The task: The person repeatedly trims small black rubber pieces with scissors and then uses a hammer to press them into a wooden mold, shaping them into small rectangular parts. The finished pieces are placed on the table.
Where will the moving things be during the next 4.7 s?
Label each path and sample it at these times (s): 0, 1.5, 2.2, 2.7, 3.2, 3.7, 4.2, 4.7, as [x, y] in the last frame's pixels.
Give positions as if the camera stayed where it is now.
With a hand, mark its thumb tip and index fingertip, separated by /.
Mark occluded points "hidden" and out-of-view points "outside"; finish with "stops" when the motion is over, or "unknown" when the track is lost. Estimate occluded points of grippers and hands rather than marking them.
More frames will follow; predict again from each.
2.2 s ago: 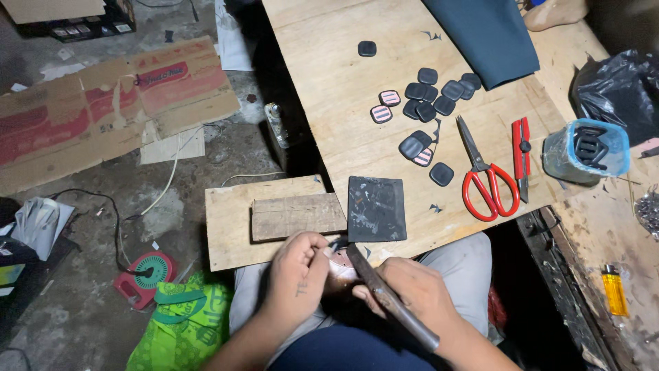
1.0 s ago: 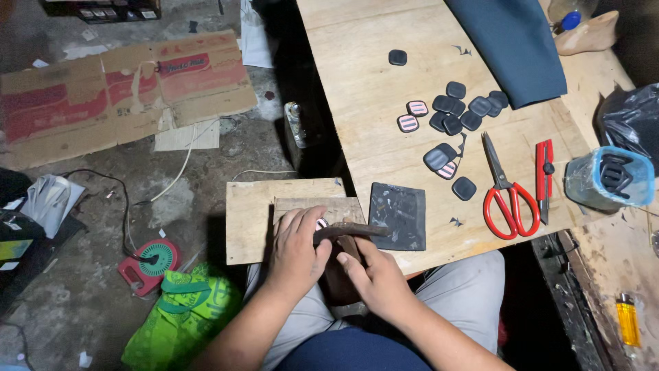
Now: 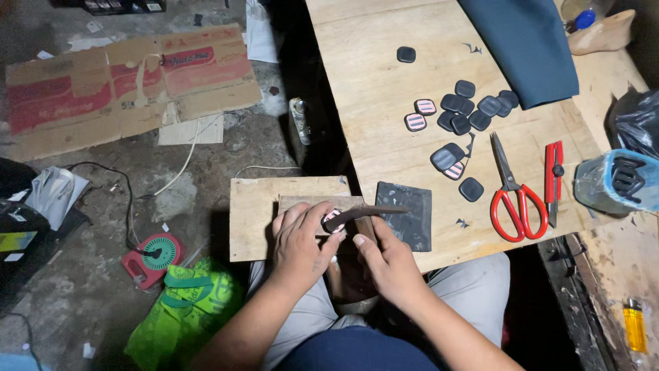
hammer with wooden handle: [364, 218] [361, 231] [356, 227] [420, 249] [408, 313] [409, 292] [413, 313] [412, 293]
black buckle piece with pink-striped back: [333, 221] [327, 224] [328, 224] [329, 222] [356, 247] [377, 268] [370, 255] [378, 266]
left hand: [341, 235]/[329, 205] [328, 238]/[321, 206] [326, 239]/[316, 211] [327, 228]/[330, 211] [357, 254]/[359, 235] [374, 272]/[381, 257] [359, 258]/[364, 239] [365, 269]/[376, 258]
right hand: [361, 241]/[359, 225] [360, 253]/[358, 218] [352, 244]/[351, 213] [402, 273]/[406, 257] [395, 307]/[398, 284] [390, 303]/[403, 291] [399, 307]/[407, 291] [385, 297]/[405, 296]

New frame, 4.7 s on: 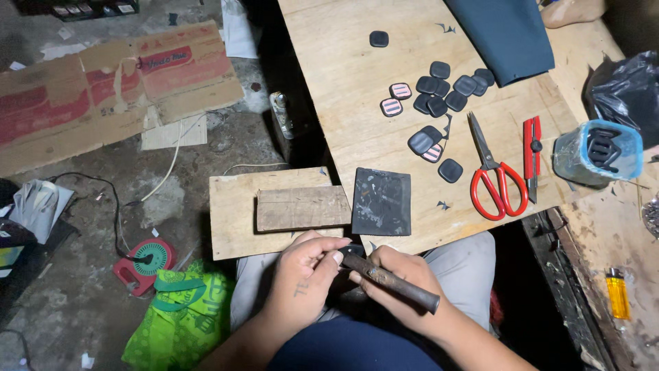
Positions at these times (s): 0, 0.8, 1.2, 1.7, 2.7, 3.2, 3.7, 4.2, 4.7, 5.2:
hammer with wooden handle: [383, 277] [386, 274] [377, 281] [377, 289] [368, 293] [375, 230] [336, 207] [344, 206] [333, 222] [329, 205]
black buckle piece with pink-striped back: [350, 253] [337, 255] [337, 257] [345, 254] [347, 255] [318, 211] [312, 209] [311, 208] [312, 206] [307, 202]
left hand: [337, 257]/[348, 245] [336, 256]/[338, 233] [335, 258]/[342, 251] [346, 257]/[351, 248] [341, 259]/[349, 250] [308, 229]/[311, 220] [308, 224]/[307, 214] [306, 224]/[305, 221] stops
right hand: [357, 283]/[377, 280] [360, 280]/[379, 280] [357, 289]/[370, 279] [364, 282]/[374, 274] [356, 284]/[370, 275] [376, 250]/[382, 224] [337, 227]/[327, 193] [346, 230]/[334, 198] [336, 242]/[321, 206] [328, 227]/[321, 199]

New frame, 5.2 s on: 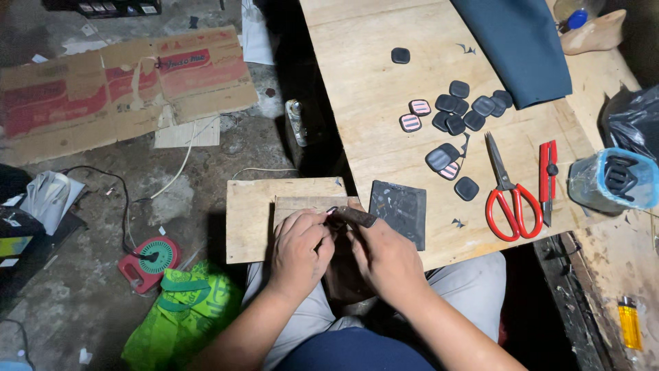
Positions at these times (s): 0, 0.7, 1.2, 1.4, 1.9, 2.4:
hammer with wooden handle: [353, 218] [348, 214] [368, 222] [386, 223] [438, 227] [449, 228]
black buckle piece with pink-striped back: [333, 214] [327, 218] [338, 220] [342, 223] [357, 230] [395, 254]
left hand: [327, 234]/[326, 233] [331, 238]/[323, 240] [340, 241]/[334, 234] [344, 240]/[339, 226] [344, 226]/[350, 231] [383, 248]/[389, 254]
right hand: [353, 240]/[347, 213] [343, 234]/[340, 206] [367, 241]/[364, 208] [390, 243]/[390, 204] [424, 229]/[428, 207] [411, 256]/[402, 249]

